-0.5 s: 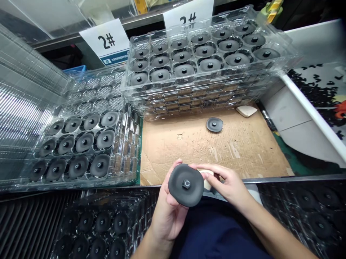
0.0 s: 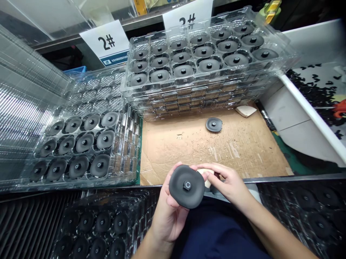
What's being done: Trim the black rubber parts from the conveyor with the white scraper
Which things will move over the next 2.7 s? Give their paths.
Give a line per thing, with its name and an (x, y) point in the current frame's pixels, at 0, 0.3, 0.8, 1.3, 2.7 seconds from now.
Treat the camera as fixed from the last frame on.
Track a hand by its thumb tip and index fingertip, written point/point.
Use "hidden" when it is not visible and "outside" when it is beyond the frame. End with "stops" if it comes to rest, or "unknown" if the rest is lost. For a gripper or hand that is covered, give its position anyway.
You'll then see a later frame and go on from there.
black rubber disc: (187, 186) (186, 184) (184, 182) (182, 173) (196, 189)
white triangular scraper: (207, 177) (197, 184) (195, 166) (200, 173) (188, 161)
left hand: (176, 199)/(180, 166) (184, 188)/(183, 165) (188, 187)/(178, 162) (172, 176)/(177, 159) (188, 191)/(197, 168)
right hand: (204, 170)/(197, 168) (216, 188)/(196, 181) (208, 176)/(187, 172) (202, 166)/(195, 163) (209, 164)/(190, 167)

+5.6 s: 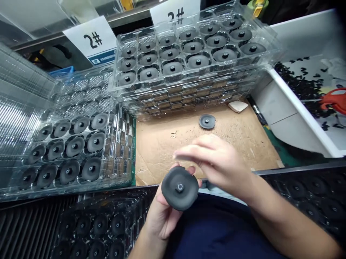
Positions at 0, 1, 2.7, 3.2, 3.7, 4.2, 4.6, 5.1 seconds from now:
black rubber disc: (180, 189) (175, 189) (175, 182) (181, 184) (177, 178) (173, 174) (168, 181) (171, 179)
white triangular scraper: (180, 157) (163, 168) (197, 161) (205, 158) (171, 166) (193, 157) (160, 167) (181, 152)
left hand: (170, 190)/(181, 167) (172, 188)/(175, 164) (162, 187)/(173, 163) (168, 191)/(180, 164) unknown
right hand: (189, 158)/(174, 159) (183, 183)/(167, 174) (198, 157)/(189, 155) (207, 166)/(192, 158) (186, 166)/(170, 170) (192, 158)/(183, 152) (170, 177)/(157, 169) (183, 151)/(176, 149)

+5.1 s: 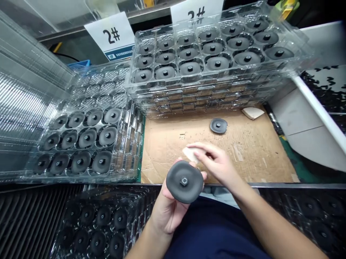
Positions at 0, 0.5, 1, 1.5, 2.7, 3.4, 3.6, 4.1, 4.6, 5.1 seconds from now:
black rubber disc: (184, 182) (173, 178) (187, 187) (208, 223) (263, 190) (257, 199) (252, 198) (238, 194) (238, 202) (235, 199)
white triangular scraper: (191, 153) (183, 154) stops
left hand: (173, 188)/(178, 162) (167, 186)/(170, 154) (202, 205)/(160, 165) (219, 246)/(181, 164) (259, 231)/(222, 149) (258, 240)/(233, 153) (255, 240)/(230, 153) (244, 230)/(230, 160) (251, 248)/(225, 158) (246, 237)/(222, 162)
right hand: (194, 153)/(187, 150) (198, 173)/(190, 170) (206, 184)/(201, 177) (214, 228)/(212, 220) (257, 205)/(252, 202) (254, 215)/(257, 218) (252, 214)/(250, 213) (245, 205)/(242, 211) (242, 213)/(246, 217) (251, 212)/(251, 215)

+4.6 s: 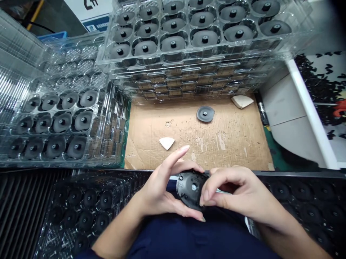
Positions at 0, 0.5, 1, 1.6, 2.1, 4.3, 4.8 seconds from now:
black rubber disc: (193, 189) (192, 186) (192, 185) (193, 181) (148, 155) (91, 78) (91, 78)
black rubber disc: hidden hidden hidden hidden hidden (333, 93) (197, 157)
left hand: (204, 229)/(189, 146) (203, 219)/(183, 150) (203, 221)/(183, 151) (203, 219)/(188, 147) (136, 158)/(135, 166) (203, 156)/(214, 139) (189, 167)/(200, 152)
right hand: (202, 199)/(204, 203) (209, 198)/(209, 201) (215, 200)/(214, 198) (207, 198)/(200, 183) (194, 165)/(190, 167) (323, 94)/(293, 96) (189, 163)/(182, 155)

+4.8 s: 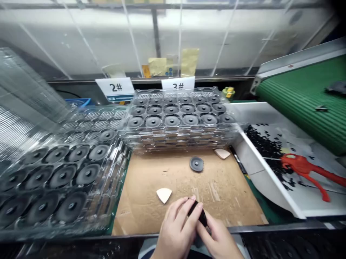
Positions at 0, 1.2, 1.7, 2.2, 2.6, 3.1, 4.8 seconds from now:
white triangular scraper: (164, 195) (123, 217) (148, 236) (185, 204) (184, 205) (171, 245) (168, 204)
black rubber disc: (197, 212) (135, 235) (165, 253) (169, 229) (170, 219) (165, 229) hidden
left hand: (191, 226)/(200, 207) (138, 238)/(146, 213) (162, 251)/(179, 219) (158, 240)/(173, 207) (160, 227)/(169, 199) (159, 241)/(167, 205) unknown
right hand: (192, 221)/(183, 210) (132, 233)/(121, 227) (159, 233)/(143, 237) (186, 204)/(180, 201) (185, 211)/(175, 198) (177, 242)/(163, 238) (174, 212)/(160, 215)

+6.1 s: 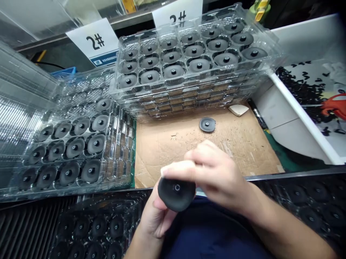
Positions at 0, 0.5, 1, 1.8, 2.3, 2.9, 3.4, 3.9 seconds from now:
white triangular scraper: (165, 172) (198, 171) (172, 160) (164, 198) (169, 173) (179, 154) (186, 160) (163, 169)
black rubber disc: (177, 189) (173, 190) (168, 183) (163, 182) (161, 186) (158, 192) (163, 191) (166, 183)
left hand: (162, 200)/(175, 168) (154, 206)/(171, 167) (159, 198)/(165, 167) (158, 191)/(163, 167) unknown
right hand: (187, 171)/(169, 173) (200, 171)/(191, 168) (188, 167)/(172, 169) (160, 194)/(148, 193) (181, 176)/(169, 174) (185, 156)/(173, 153) (189, 164)/(177, 157) (174, 170)/(160, 172)

